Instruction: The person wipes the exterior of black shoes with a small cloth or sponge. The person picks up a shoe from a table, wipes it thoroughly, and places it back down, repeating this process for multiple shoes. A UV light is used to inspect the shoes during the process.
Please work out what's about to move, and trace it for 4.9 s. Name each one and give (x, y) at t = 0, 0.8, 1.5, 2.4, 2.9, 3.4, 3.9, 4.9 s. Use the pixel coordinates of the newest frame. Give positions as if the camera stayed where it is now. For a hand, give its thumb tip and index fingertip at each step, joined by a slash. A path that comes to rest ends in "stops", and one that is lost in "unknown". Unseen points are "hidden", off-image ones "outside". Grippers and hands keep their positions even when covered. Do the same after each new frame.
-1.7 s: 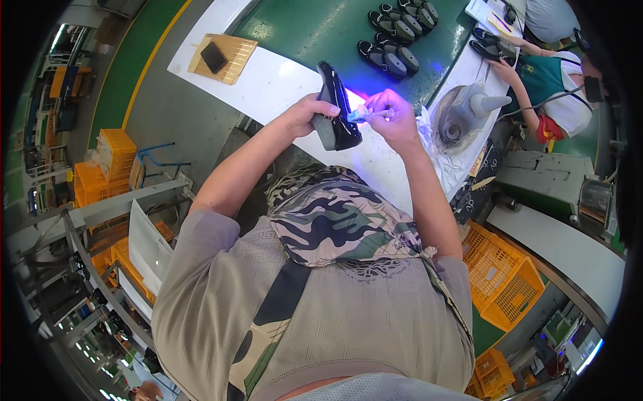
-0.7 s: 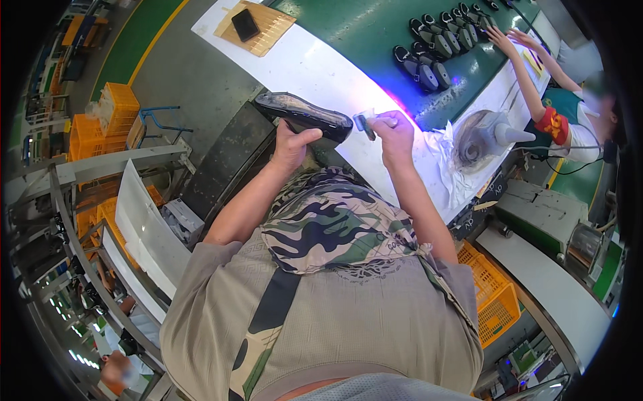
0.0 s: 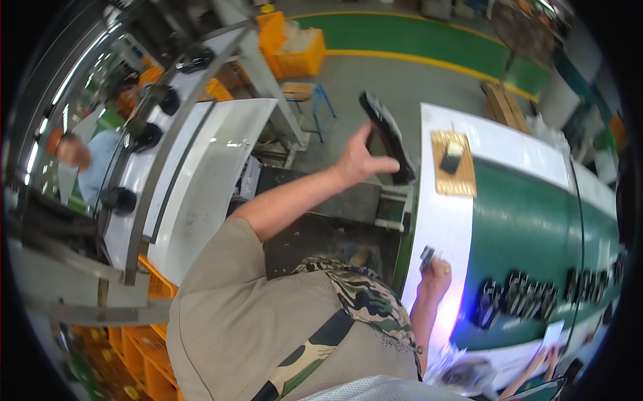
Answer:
small brush with cloth-wrapped head: (428, 258) (413, 260) (415, 343) (414, 373) (433, 371) (485, 350) (494, 327) (500, 325)
glossy black shoe on a last: (485, 305) (485, 305) (485, 305) (480, 295) (495, 298) (487, 318) (478, 326) (471, 329)
left hand: (393, 166)/(386, 126) (211, 16)/(201, 10) (417, 290)/(425, 279) (486, 300)/(479, 295) (488, 296)/(486, 299) (466, 321)/(492, 313) (475, 319)/(494, 313) (452, 323)/(466, 319)
right hand: (435, 259)/(439, 259) (420, 263)/(422, 267) (421, 348)/(418, 352) (414, 379)/(410, 381) (434, 379)/(430, 381) (483, 355)/(484, 359) (494, 334)/(496, 335) (499, 331)/(501, 337)

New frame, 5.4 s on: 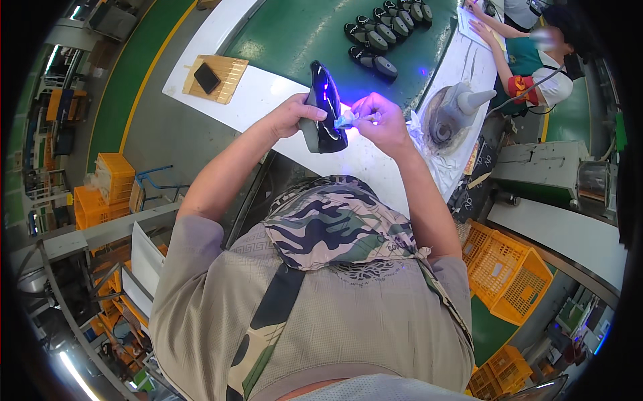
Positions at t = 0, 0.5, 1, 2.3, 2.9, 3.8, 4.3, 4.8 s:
small brush with cloth-wrapped head: (346, 119) (357, 128) (329, 140) (247, 168) (342, 147) (448, 153) (439, 132) (443, 135)
glossy black shoe on a last: (327, 108) (316, 124) (263, 146) (199, 350) hidden hidden hidden hidden
glossy black shoe on a last: (373, 63) (373, 63) (373, 63) (373, 63) (373, 63) (360, 80) (356, 81) (336, 84)
left hand: (323, 115)/(334, 104) (309, 124)/(318, 112) (299, 151)/(278, 128) (196, 349)/(197, 350) (197, 191)/(190, 189) (375, 71)/(371, 86) (354, 88)/(360, 88) (338, 81)/(344, 78)
right hand: (358, 122)/(364, 118) (367, 127)/(373, 123) (336, 135)/(343, 129) (249, 162)/(254, 158) (351, 140)/(357, 145) (447, 157)/(451, 160) (444, 138)/(443, 135) (447, 140)/(448, 140)

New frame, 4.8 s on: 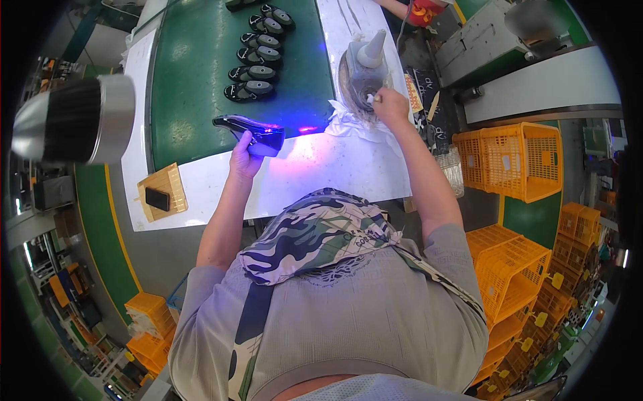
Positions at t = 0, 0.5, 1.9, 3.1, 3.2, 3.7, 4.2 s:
small brush with cloth-wrapped head: (371, 99) (339, 105) (265, 150) (275, 199) (273, 205) (237, 233) (216, 266)
glossy black shoe on a last: (251, 134) (268, 169) (263, 194) (257, 215) (251, 222) (215, 267) (196, 350)
left hand: (250, 132)/(254, 123) (275, 154)/(263, 136) (268, 210)/(262, 180) (250, 206)/(259, 197) (243, 212)/(252, 200) (215, 260)/(213, 242) (205, 332)/(194, 330)
right hand: (378, 101)/(379, 100) (350, 103)/(355, 101) (275, 151)/(280, 139) (284, 191)/(284, 185) (283, 196)/(283, 190) (237, 228)/(238, 219) (212, 262)/(213, 258)

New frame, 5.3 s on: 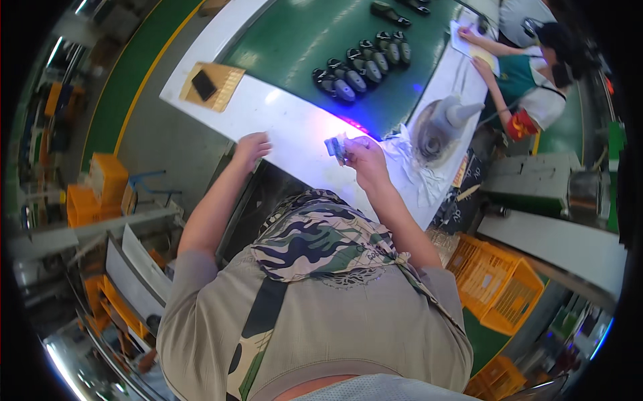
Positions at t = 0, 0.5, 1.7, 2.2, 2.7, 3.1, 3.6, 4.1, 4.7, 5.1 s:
small brush with cloth-wrapped head: (336, 146) (402, 172) (398, 108) (347, 91) (342, 83) (329, 99) (307, 145) (279, 137) (230, 146) (263, 153)
glossy black shoe on a last: (334, 85) (334, 89) (336, 81) (313, 116) (318, 120) (311, 139) (287, 142) (234, 145) (139, 200) (122, 299)
left hand: (262, 135)/(264, 137) (346, 86)/(345, 95) (343, 111)/(346, 84) (323, 112)/(326, 88) (308, 147)/(318, 123) (308, 165)/(320, 136) (288, 152)/(296, 135) (236, 151)/(240, 134) (158, 196)/(147, 195) (125, 301)/(117, 297)
right hand: (346, 141)/(350, 146) (413, 175)/(414, 179) (403, 112)/(409, 114) (356, 93)/(362, 89) (352, 85)/(362, 85) (338, 99)/(349, 98) (319, 144)/(327, 138) (288, 133)/(295, 127) (234, 140)/(239, 133) (267, 145)/(270, 142)

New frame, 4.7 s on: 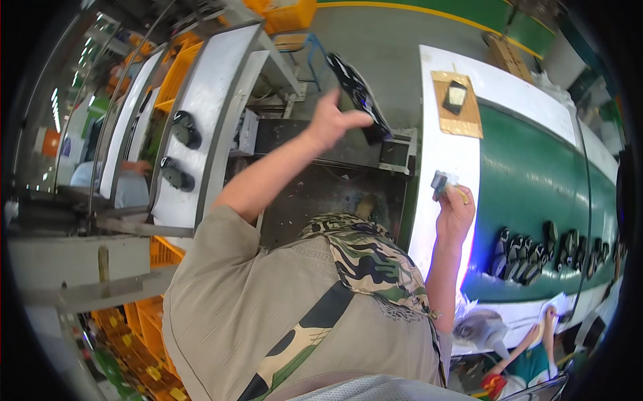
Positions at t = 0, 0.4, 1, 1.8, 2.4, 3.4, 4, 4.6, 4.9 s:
small brush with cloth-wrapped head: (441, 182) (436, 208) (463, 284) (451, 332) (489, 280) (501, 270) (495, 264) (456, 260) (452, 236)
glossy black shoe on a last: (359, 98) (198, 87) hidden hidden hidden hidden hidden (179, 73) (179, 73)
glossy black shoe on a last: (499, 253) (499, 253) (499, 253) (508, 247) (494, 234) (475, 253) (466, 255) (451, 229) (444, 198)
left hand: (366, 118)/(354, 95) (196, 90)/(195, 79) (463, 210)/(455, 209) (502, 244)/(504, 248) (476, 244)/(499, 236) (458, 251)/(481, 247) (452, 258)/(468, 251) (450, 225)/(453, 223) (440, 200)/(447, 190)
right hand: (450, 188)/(455, 189) (445, 211)/(447, 211) (469, 291)/(465, 293) (451, 340)/(448, 342) (488, 285)/(490, 289) (502, 277)/(505, 278) (495, 269)/(497, 276) (459, 267)/(464, 270) (456, 239)/(462, 240)

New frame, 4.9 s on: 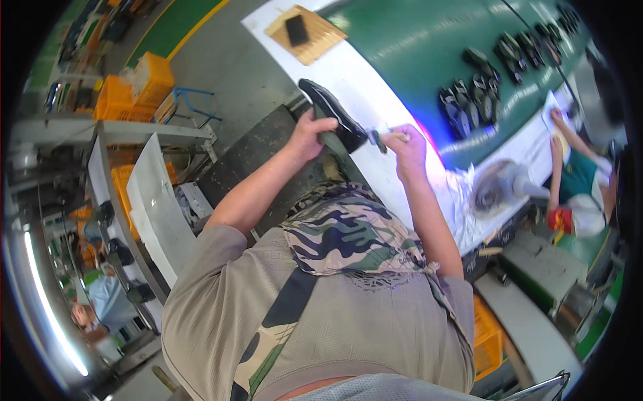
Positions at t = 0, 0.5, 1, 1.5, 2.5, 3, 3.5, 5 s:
small brush with cloth-wrapped head: (377, 138) (341, 101) (332, 105) (405, 147) (450, 230) (472, 164) (449, 118) (418, 168)
glossy black shoe on a last: (334, 116) (148, 70) (91, 200) hidden hidden hidden hidden hidden
glossy black shoe on a last: (454, 112) (454, 112) (454, 112) (454, 112) (442, 111) (437, 102) (412, 125) (396, 144)
left hand: (334, 121)/(337, 106) (175, 74)/(154, 67) (83, 183)/(78, 180) (249, 71)/(246, 69) (444, 115)/(445, 120) (424, 130)/(446, 108) (416, 126)/(432, 106) (394, 150)/(400, 139)
right hand: (383, 137)/(391, 133) (348, 97)/(353, 94) (343, 101)/(349, 101) (418, 147)/(418, 153) (456, 239)/(454, 241) (476, 171)/(479, 177) (456, 126)/(462, 127) (428, 174)/(437, 173)

